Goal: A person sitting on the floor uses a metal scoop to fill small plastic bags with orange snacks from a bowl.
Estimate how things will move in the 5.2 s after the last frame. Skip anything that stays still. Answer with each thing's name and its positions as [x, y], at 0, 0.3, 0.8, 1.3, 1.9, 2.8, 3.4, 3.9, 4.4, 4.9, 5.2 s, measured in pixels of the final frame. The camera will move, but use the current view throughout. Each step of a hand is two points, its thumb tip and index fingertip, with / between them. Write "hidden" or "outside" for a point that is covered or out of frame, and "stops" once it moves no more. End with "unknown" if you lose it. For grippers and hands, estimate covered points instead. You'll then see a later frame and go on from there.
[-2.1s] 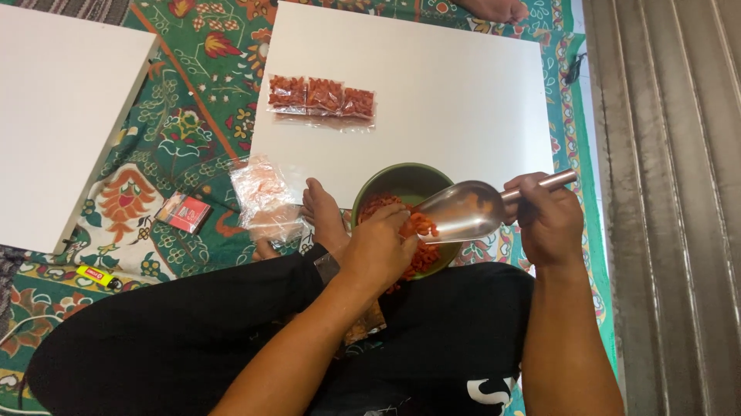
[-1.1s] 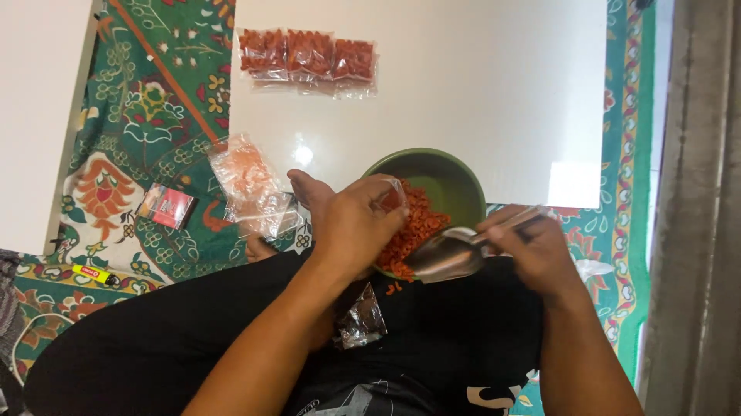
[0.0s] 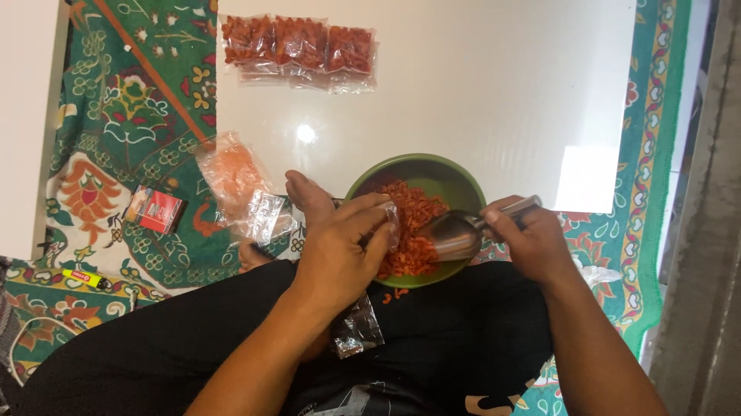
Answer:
metal scoop: [463, 232] [471, 227] [515, 234] [501, 252] [492, 254] [456, 242] [468, 222] stops
small clear plastic bag: [387, 226] [387, 231] [400, 247] [401, 253] [395, 254] [388, 255] [438, 217] [403, 263] [346, 190] [356, 197] [375, 211]
left hand: [387, 227]/[393, 218] [386, 238]/[392, 216] [401, 264]/[405, 242] [402, 273]/[404, 244] [399, 271]/[406, 242] [391, 272]/[410, 245] [397, 278]/[384, 214] [379, 274]/[380, 252] [326, 226]/[326, 217] [333, 228]/[334, 218] [348, 235]/[350, 222]
right hand: [493, 211]/[486, 215] [511, 198]/[497, 204] [592, 215]/[566, 209] [578, 262]/[563, 244] [576, 275]/[563, 251] [500, 227]/[560, 198] [402, 247]/[407, 237] [427, 310]/[425, 233] [412, 285]/[416, 272] [408, 291]/[413, 283] [470, 222]/[479, 211]

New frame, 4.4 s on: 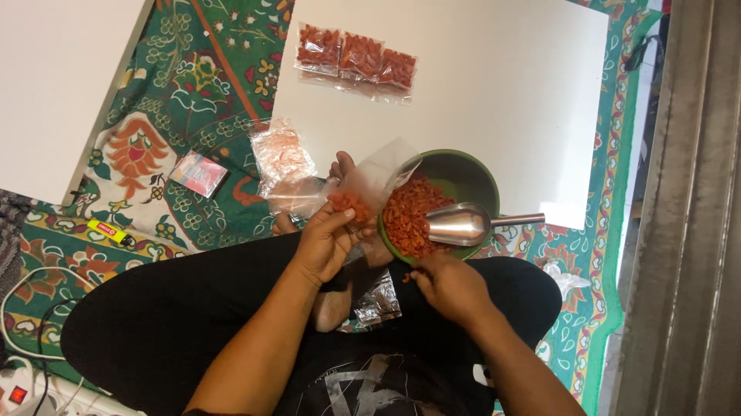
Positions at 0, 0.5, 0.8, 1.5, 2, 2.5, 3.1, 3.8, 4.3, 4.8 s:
small clear plastic bag: [373, 185] [381, 191] [395, 206] [400, 203] [403, 206] [404, 206] [411, 208] [407, 199] stops
left hand: [351, 214]/[351, 205] [357, 216]/[358, 208] [368, 223]/[370, 214] [370, 222]/[373, 213] [372, 224]/[375, 213] [373, 224]/[375, 214] [376, 223]/[381, 212] [374, 219]/[379, 208] stops
right hand: [415, 277]/[417, 269] [410, 283]/[414, 278] [482, 212]/[489, 205] [434, 271]/[420, 266] [426, 270]/[428, 272] [418, 275]/[430, 274] [483, 208]/[483, 202] [431, 265]/[424, 266] [428, 258]/[432, 263] [435, 259]/[433, 253]

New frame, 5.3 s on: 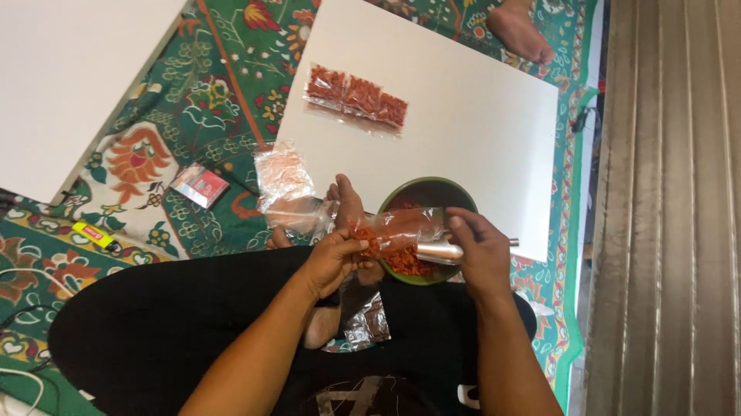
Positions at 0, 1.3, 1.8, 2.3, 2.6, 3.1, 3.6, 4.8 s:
small clear plastic bag: [398, 230] [404, 246] [402, 252] [411, 252] [414, 251] [412, 261] [407, 257] [369, 279]
left hand: [365, 244]/[369, 236] [374, 230]/[385, 229] [366, 225]/[388, 237] [384, 247]/[390, 242] [382, 243]/[392, 237] [371, 241]/[392, 234] [367, 241]/[393, 243] [351, 246]/[369, 248]
right hand: [452, 224]/[450, 212] [422, 262]/[425, 256] [422, 255]/[419, 243] [435, 246]/[431, 234] [431, 250]/[429, 239] [431, 258]/[429, 243] [429, 260]/[426, 245] [477, 237]/[469, 243]

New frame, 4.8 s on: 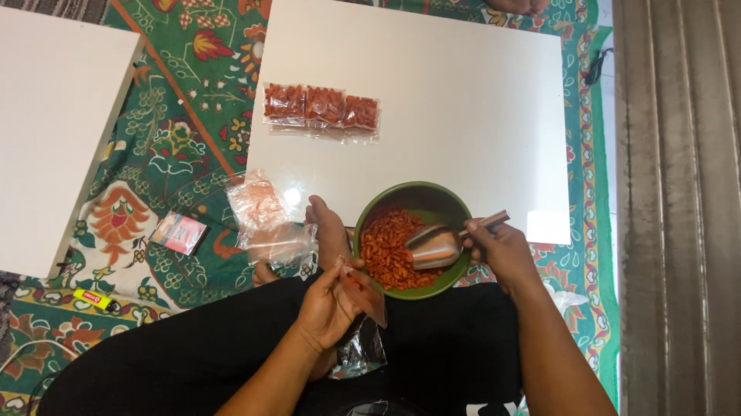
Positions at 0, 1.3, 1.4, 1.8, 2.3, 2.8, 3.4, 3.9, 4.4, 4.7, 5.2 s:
metal scoop: [446, 243] [450, 230] [463, 228] [477, 233] [460, 259] [430, 215] [440, 238] [429, 233] [437, 232] [474, 224] [458, 245]
small clear plastic bag: [364, 291] [375, 265] [378, 265] [378, 263] [373, 266] [368, 266] [368, 265] [368, 263] [370, 264] stops
left hand: [339, 262]/[358, 260] [347, 262]/[343, 258] [347, 262]/[344, 258] [347, 259]/[346, 256] [342, 257]/[357, 251] [339, 254]/[348, 254] [340, 250]/[344, 255] [340, 252]/[349, 250] [341, 252]/[349, 251] stops
right hand: [473, 223]/[468, 230] [493, 214]/[478, 225] [513, 210]/[494, 222] [543, 209]/[519, 208] [530, 251]/[514, 238] [439, 228]/[436, 216] [470, 235]/[461, 231] [462, 219]/[452, 223] [480, 214]/[464, 221] [529, 202]/[503, 210] [529, 223]/[502, 216]

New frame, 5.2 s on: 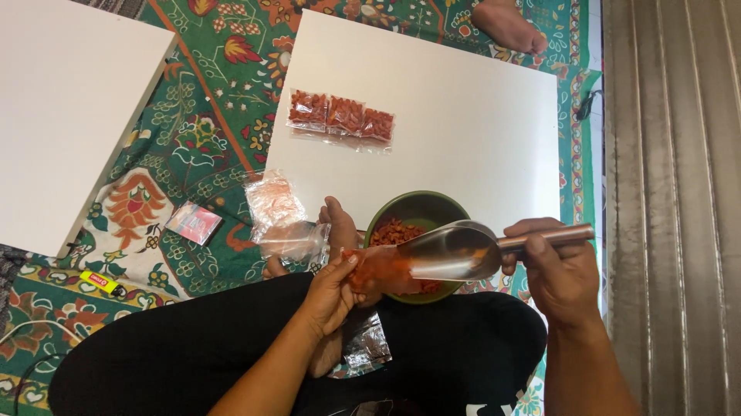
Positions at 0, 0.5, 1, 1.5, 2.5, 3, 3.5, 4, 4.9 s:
metal scoop: [472, 250] [463, 238] [460, 255] [446, 252] [498, 238] [495, 215] [423, 230] [440, 249] [494, 236]
left hand: [355, 256]/[360, 259] [351, 254]/[360, 256] [335, 244]/[364, 249] [337, 246]/[364, 249] [339, 246]/[363, 249] [337, 244]/[362, 249] [332, 244]/[359, 249] [334, 243]/[361, 247] [340, 245]/[366, 251]
right hand: [536, 235]/[510, 227] [474, 241]/[474, 235] [486, 247]/[479, 246] [482, 237]/[470, 244] [560, 218]/[531, 217] [553, 213]/[531, 209] [432, 239]/[426, 227] [476, 239]/[463, 238] [559, 222]/[531, 222]

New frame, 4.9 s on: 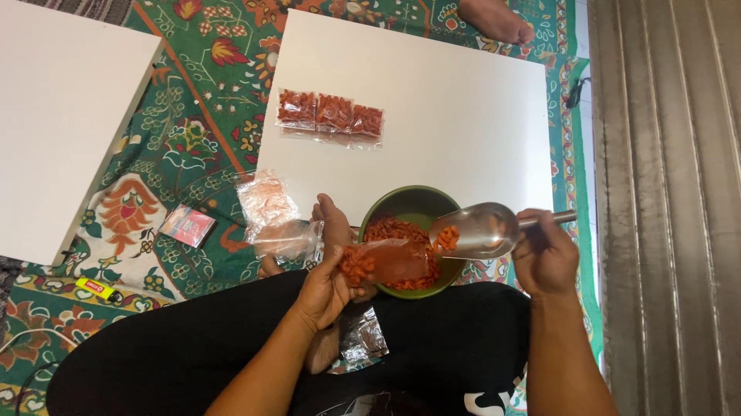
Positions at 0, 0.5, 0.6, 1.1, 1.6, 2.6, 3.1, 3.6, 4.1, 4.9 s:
metal scoop: [489, 230] [460, 234] [462, 236] [475, 237] [449, 224] [432, 244] [429, 243] [480, 232] [479, 230] [462, 235]
left hand: [336, 245]/[362, 249] [340, 245]/[366, 250] [339, 245]/[365, 250] [339, 244]/[363, 247] [340, 244]/[364, 248] [338, 243]/[362, 246] [336, 242]/[362, 245] [349, 250]/[358, 242] [354, 251]/[360, 240] [348, 247]/[361, 239]
right hand: [551, 214]/[524, 215] [512, 217]/[487, 213] [514, 220]/[488, 217] [537, 220]/[508, 218] [472, 223]/[465, 220] [470, 226]/[458, 230] [469, 225]/[456, 233] [535, 215]/[510, 220] [542, 201]/[513, 205] [495, 225]/[487, 231]

